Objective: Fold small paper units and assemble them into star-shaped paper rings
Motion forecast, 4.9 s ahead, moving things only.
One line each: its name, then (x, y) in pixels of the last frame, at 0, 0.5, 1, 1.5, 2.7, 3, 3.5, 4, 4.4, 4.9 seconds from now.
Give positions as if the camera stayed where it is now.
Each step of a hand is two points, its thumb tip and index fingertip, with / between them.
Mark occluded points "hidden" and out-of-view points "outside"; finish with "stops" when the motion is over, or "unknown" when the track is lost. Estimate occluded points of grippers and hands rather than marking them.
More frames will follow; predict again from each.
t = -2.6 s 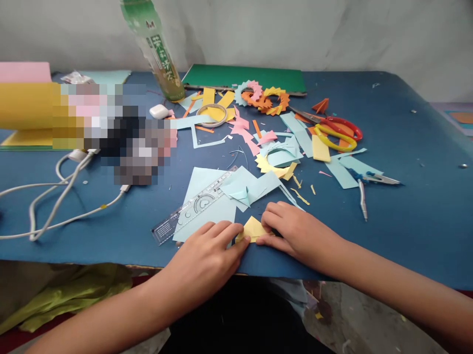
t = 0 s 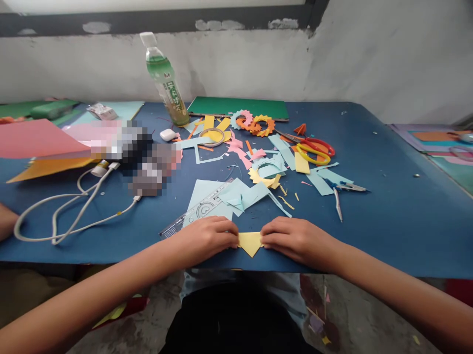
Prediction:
yellow folded paper unit: (251, 242) (250, 242) (251, 244) (251, 244) (271, 266) (267, 249) (266, 248) (271, 260) (267, 218) (263, 188)
light blue folded paper unit: (236, 203) (236, 203) (236, 203) (236, 203) (236, 203) (236, 203) (236, 203) (236, 203) (232, 202) (226, 200)
left hand: (234, 241)/(239, 246) (236, 232)/(244, 230) (236, 238)/(241, 241) (236, 247)/(240, 244) (275, 260)/(270, 250) (267, 252)/(263, 250) (261, 249)/(269, 249) (270, 263)/(273, 267) (266, 223)/(262, 217) (238, 204)/(235, 207)
right hand: (269, 243)/(261, 245) (260, 236)/(252, 230) (262, 236)/(257, 239) (268, 242)/(258, 242) (268, 251)/(269, 239) (273, 255)/(269, 242) (268, 252)/(260, 252) (277, 272)/(266, 252) (272, 229)/(261, 214) (264, 187)/(262, 187)

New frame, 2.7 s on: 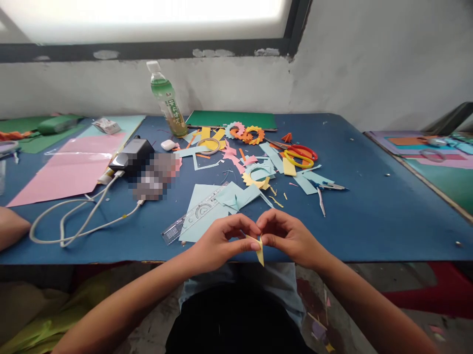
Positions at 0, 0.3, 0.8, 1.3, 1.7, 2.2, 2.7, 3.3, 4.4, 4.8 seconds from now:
yellow folded paper unit: (260, 251) (257, 236) (256, 238) (261, 246) (256, 211) (253, 188) (247, 194) (246, 198) (258, 198) (257, 200)
light blue folded paper unit: (231, 205) (231, 205) (231, 205) (231, 205) (227, 203) (222, 201) (221, 201) (237, 193) (242, 195) (242, 194)
left hand: (262, 244)/(259, 238) (256, 238)/(254, 238) (252, 239)/(259, 238) (260, 249)/(263, 254) (255, 215)/(252, 211) (233, 204)/(231, 207) (232, 211)/(234, 206) (241, 194)/(242, 190) (241, 204)/(248, 190) (242, 200)/(247, 193)
right hand: (257, 238)/(259, 230) (261, 240)/(258, 231) (258, 241)/(252, 243) (264, 253)/(256, 240) (260, 219)/(251, 209) (254, 187)/(253, 188) (253, 194)/(247, 193) (244, 198)/(248, 196) (250, 191)/(254, 192) (249, 194)/(254, 195)

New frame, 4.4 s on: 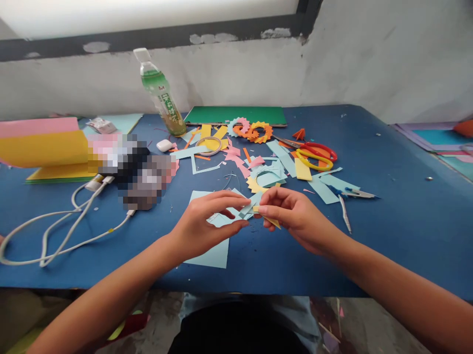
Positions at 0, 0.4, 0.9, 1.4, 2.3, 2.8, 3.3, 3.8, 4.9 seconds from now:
yellow folded paper unit: (267, 216) (266, 220) (258, 211) (255, 236) (263, 212) (261, 219) (263, 214) stops
light blue folded paper unit: (247, 210) (247, 210) (248, 209) (245, 234) (249, 212) (244, 208) (249, 214) (252, 217) (254, 216)
left hand: (246, 223)/(254, 206) (247, 219)/(253, 209) (244, 215)/(250, 199) (240, 237)/(245, 241) (248, 224)/(256, 208) (247, 219)/(253, 204) (248, 222)/(258, 209) (249, 224)/(260, 214) (247, 222)/(261, 215)
right hand: (257, 208)/(262, 207) (255, 212)/(261, 212) (257, 214)/(253, 207) (268, 248)/(258, 249) (255, 217)/(262, 211) (257, 212)/(255, 211) (256, 218)/(261, 209) (256, 222)/(257, 209) (256, 226)/(266, 208)

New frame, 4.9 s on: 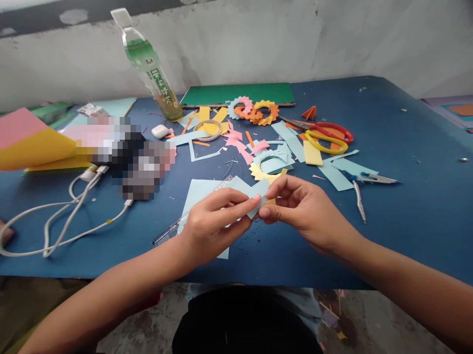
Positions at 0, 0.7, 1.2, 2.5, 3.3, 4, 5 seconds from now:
yellow folded paper unit: (270, 204) (267, 240) (265, 235) (270, 243) (268, 235) (264, 230) (262, 209)
light blue folded paper unit: (256, 206) (260, 245) (263, 248) (262, 246) (257, 240) (249, 234) (250, 206)
left hand: (249, 213)/(264, 205) (244, 246)/(250, 246) (252, 251)/(252, 250) (247, 246)/(246, 253) (238, 236)/(248, 242) (241, 230)/(246, 224) (245, 208)/(257, 202)
right hand: (258, 218)/(270, 197) (289, 257)/(268, 257) (285, 256)/(264, 254) (274, 231)/(254, 233) (283, 235)/(265, 239) (273, 241)/(266, 251) (264, 205)/(250, 205)

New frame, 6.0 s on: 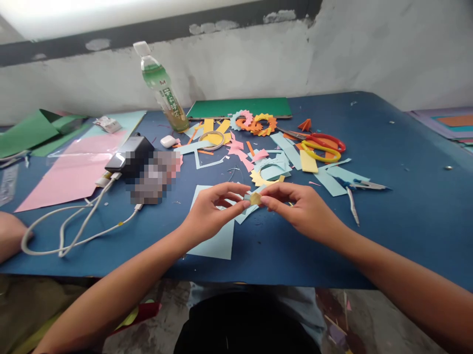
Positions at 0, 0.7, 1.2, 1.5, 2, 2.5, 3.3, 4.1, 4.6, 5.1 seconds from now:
yellow folded paper unit: (256, 199) (248, 235) (248, 235) (248, 235) (248, 235) (248, 235) (248, 235) (248, 235) (248, 235) hidden
light blue folded paper unit: (248, 203) (236, 235) (236, 235) (236, 235) hidden hidden hidden hidden hidden hidden
small light blue paper square: (238, 207) (238, 207) (240, 203) (240, 211) (279, 229) (265, 231) (263, 234) (267, 233) (267, 232) (271, 224)
left hand: (250, 203)/(250, 192) (243, 217)/(244, 206) (234, 206)/(242, 183) (237, 196)/(239, 192) (237, 225)/(243, 229) (251, 229)/(259, 229) (256, 235)/(259, 236) (256, 242)/(259, 239) (249, 243)/(253, 238) (262, 221)/(264, 223)
right hand: (261, 199)/(258, 202) (273, 188)/(266, 183) (258, 212)/(247, 196) (248, 213)/(247, 181) (287, 216)/(283, 209) (280, 223)/(273, 225) (296, 241)/(276, 238) (285, 246)/(272, 238) (296, 239)/(281, 231) (277, 229)/(270, 215)

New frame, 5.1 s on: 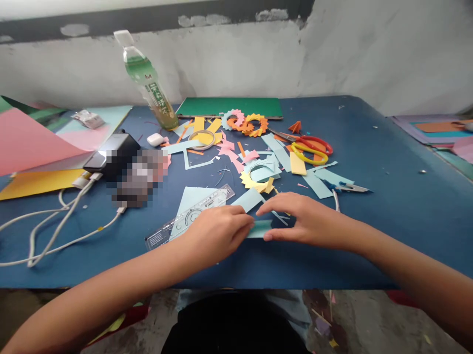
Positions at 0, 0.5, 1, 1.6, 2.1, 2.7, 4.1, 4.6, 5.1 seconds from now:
small light blue paper square: (259, 229) (256, 236) (258, 258) (265, 263) (267, 267) (265, 260) (264, 259) (263, 253) (269, 254)
left hand: (250, 225)/(253, 227) (251, 218)/(254, 222) (255, 231)/(254, 238) (256, 234)/(254, 239) (254, 240)/(254, 247) (259, 237)/(256, 239) (261, 242)/(257, 244) (260, 239)/(255, 243) (259, 239)/(255, 243)
right hand: (265, 235)/(259, 220) (256, 223)/(261, 230) (256, 236)/(267, 248) (258, 238)/(264, 249) (259, 243)/(268, 253) (260, 237)/(269, 248) (261, 241)/(264, 245) (258, 245)/(262, 245) (259, 239)/(264, 247)

